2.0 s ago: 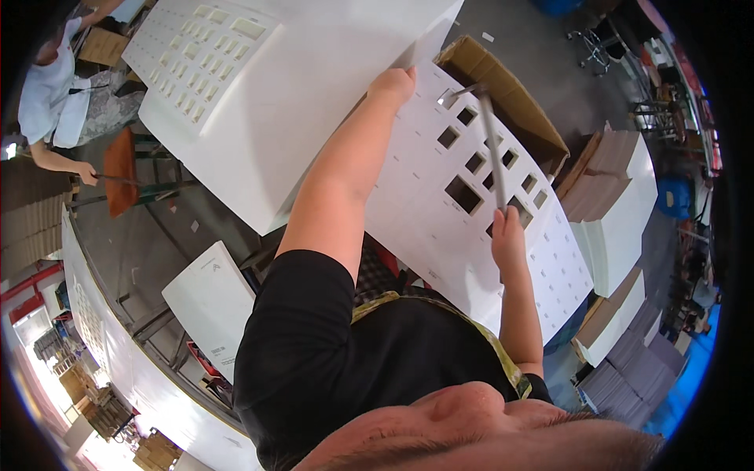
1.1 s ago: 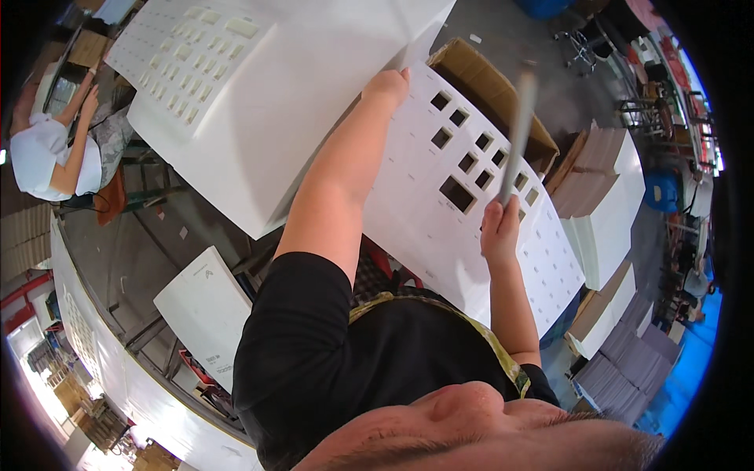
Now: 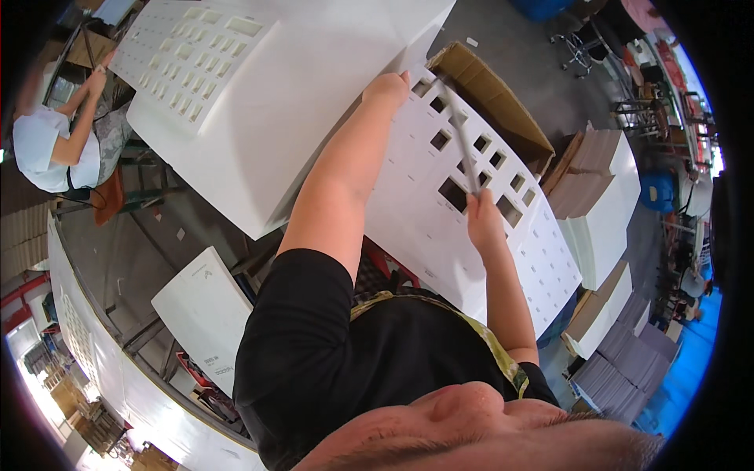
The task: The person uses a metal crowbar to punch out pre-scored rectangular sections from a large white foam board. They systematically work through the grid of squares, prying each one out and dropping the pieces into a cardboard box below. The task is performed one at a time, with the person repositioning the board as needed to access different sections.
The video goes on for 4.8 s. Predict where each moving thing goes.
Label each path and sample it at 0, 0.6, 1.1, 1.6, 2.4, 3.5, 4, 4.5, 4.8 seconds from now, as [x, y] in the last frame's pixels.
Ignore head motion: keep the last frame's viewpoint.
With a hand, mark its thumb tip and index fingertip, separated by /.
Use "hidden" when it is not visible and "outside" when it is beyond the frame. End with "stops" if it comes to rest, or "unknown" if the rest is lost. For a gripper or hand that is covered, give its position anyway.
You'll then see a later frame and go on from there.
L-shaped metal crowbar: [467, 159] [506, 175] [522, 191] [487, 186] [476, 168] [504, 178] [479, 165] [482, 157] [474, 161]
left hand: [405, 71]/[395, 84] [407, 76]/[393, 80] [416, 71]/[402, 70] [427, 74]/[413, 68] [368, 108]/[355, 118] [376, 112]/[364, 123] stops
right hand: [476, 196]/[481, 201] [498, 221]/[500, 224] [509, 236]/[508, 241] [490, 234]/[494, 236] [476, 215]/[479, 217] [475, 210]/[479, 210] [473, 210]/[477, 213] [473, 203]/[478, 209] [469, 201]/[473, 206]

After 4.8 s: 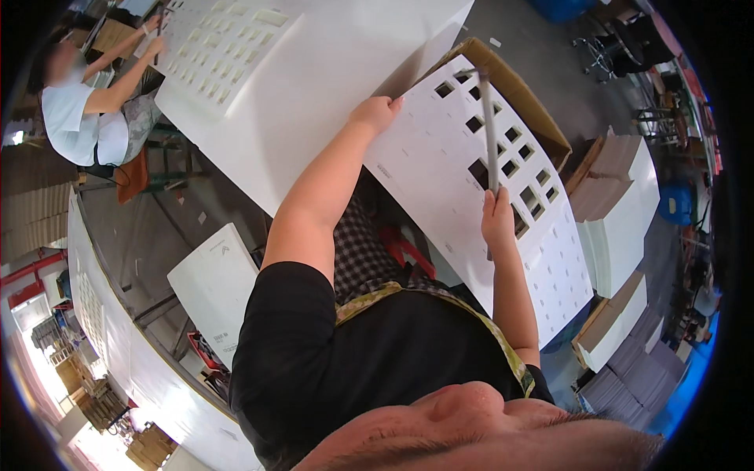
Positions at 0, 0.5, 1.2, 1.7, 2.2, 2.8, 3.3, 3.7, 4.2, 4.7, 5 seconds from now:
L-shaped metal crowbar: [491, 151] [495, 169] [517, 179] [499, 175] [494, 174] [473, 196] [505, 192] [523, 211] [484, 206] [488, 173] [476, 164]
right hand: [486, 189]/[490, 195] [497, 218]/[501, 220] [501, 219]/[505, 221] [496, 218]/[500, 220] [494, 220]/[496, 224] [485, 241]/[490, 240] [489, 249]/[492, 244] [496, 259]/[499, 257] [488, 259]/[492, 258] [478, 236]/[482, 234] [475, 224]/[481, 223]

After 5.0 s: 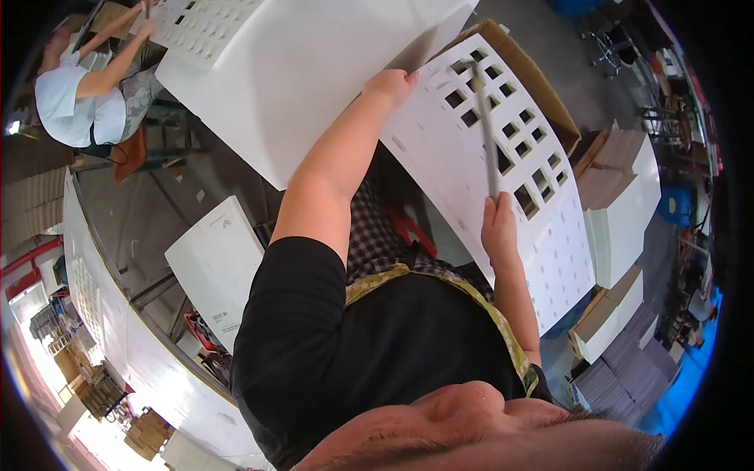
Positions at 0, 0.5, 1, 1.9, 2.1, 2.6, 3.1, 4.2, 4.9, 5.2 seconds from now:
white die-cut foam board: [503, 181] [503, 180] [500, 185] [506, 171] [505, 172] [515, 178] [517, 174] [522, 179] stops
L-shaped metal crowbar: [489, 141] [498, 141] [603, 194] [596, 167] [586, 168] [506, 147] [527, 154] [493, 149] [492, 149] [480, 144]
left hand: [415, 73]/[403, 83] [416, 74]/[403, 85] [412, 72]/[398, 82] [445, 51]/[427, 60] [447, 53]/[427, 61] [452, 53]/[436, 61] [454, 54]/[439, 62] [457, 51]/[448, 56] stops
right hand: [487, 202]/[492, 201] [489, 198]/[493, 196] [585, 208]/[584, 212] [587, 182]/[583, 187] [581, 181]/[579, 186] [511, 198]/[509, 202] [500, 193]/[502, 192] [496, 195]/[497, 197] [484, 194]/[489, 196] [482, 189]/[487, 193]

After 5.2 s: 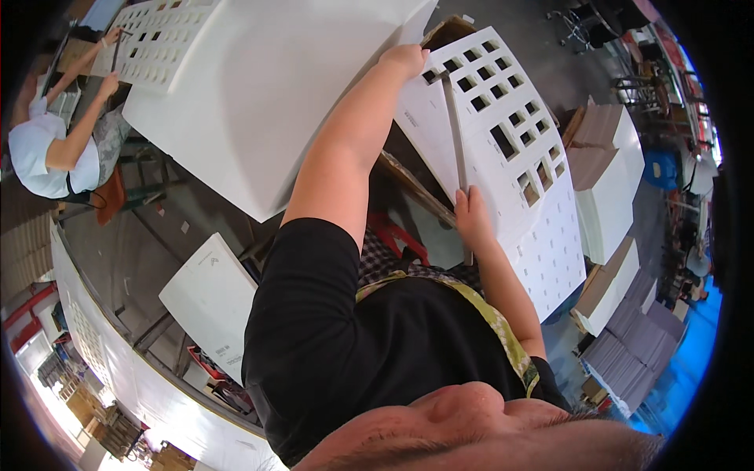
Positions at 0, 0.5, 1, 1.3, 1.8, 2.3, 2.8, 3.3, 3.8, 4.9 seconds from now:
white die-cut foam board: [507, 174] [502, 173] [494, 171] [493, 169] [492, 169] [493, 171] [493, 171] [495, 171] [490, 170] [502, 175]
L-shaped metal crowbar: [458, 147] [598, 190] [554, 193] [524, 184] [476, 161] [476, 139] [450, 143] [488, 144] [475, 153] [526, 173]
left hand: [425, 50]/[416, 56] [423, 75]/[412, 67] [408, 75]/[404, 73] [405, 77]/[399, 66] [414, 68]/[407, 72] [403, 59]/[402, 59] [401, 59]/[400, 59] [409, 60]/[408, 62] [405, 59]/[400, 58] [421, 73]/[410, 67]
right hand: [465, 193]/[471, 196] [556, 224]/[549, 223] [523, 250]/[517, 250] [502, 245]/[501, 244] [474, 217]/[470, 209] [471, 198]/[468, 192] [461, 195]/[461, 193] [483, 204]/[476, 202] [480, 216]/[480, 209] [483, 224]/[484, 222]

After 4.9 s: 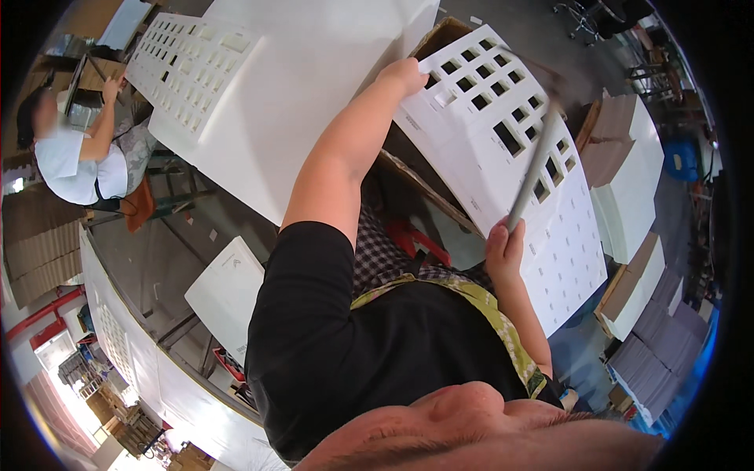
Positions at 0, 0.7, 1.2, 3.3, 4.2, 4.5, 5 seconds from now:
L-shaped metal crowbar: [534, 168] [516, 157] [562, 207] [510, 179] [463, 184] [516, 195] [583, 205]
right hand: [493, 223]/[495, 221] [497, 230]/[501, 226] [505, 247]/[508, 244] [473, 240]/[480, 238] [472, 240]/[478, 237] [499, 257]/[500, 254] [562, 242]/[558, 246]

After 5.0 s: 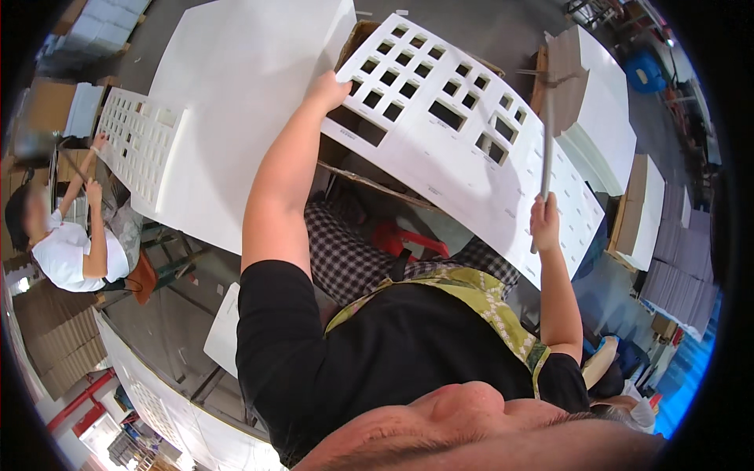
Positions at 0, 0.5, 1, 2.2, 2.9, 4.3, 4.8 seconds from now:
white die-cut foam board: [464, 144] [454, 144] [454, 141] [452, 140] [446, 141] [436, 134] [445, 137]
L-shaped metal crowbar: [548, 153] [538, 129] [469, 185] [483, 204] [547, 216] [513, 213] [505, 216]
left hand: [351, 83]/[335, 81] [334, 91]/[321, 89] [333, 99]/[322, 96] [332, 99]/[322, 96] [327, 101]/[320, 96] [326, 88]/[316, 85] [426, 136]/[433, 108]
right hand: [539, 196]/[537, 202] [532, 182]/[532, 185] [497, 234]/[500, 229] [498, 253]/[503, 247] [515, 268]/[516, 266] [512, 264]/[514, 264] [507, 267]/[510, 265]

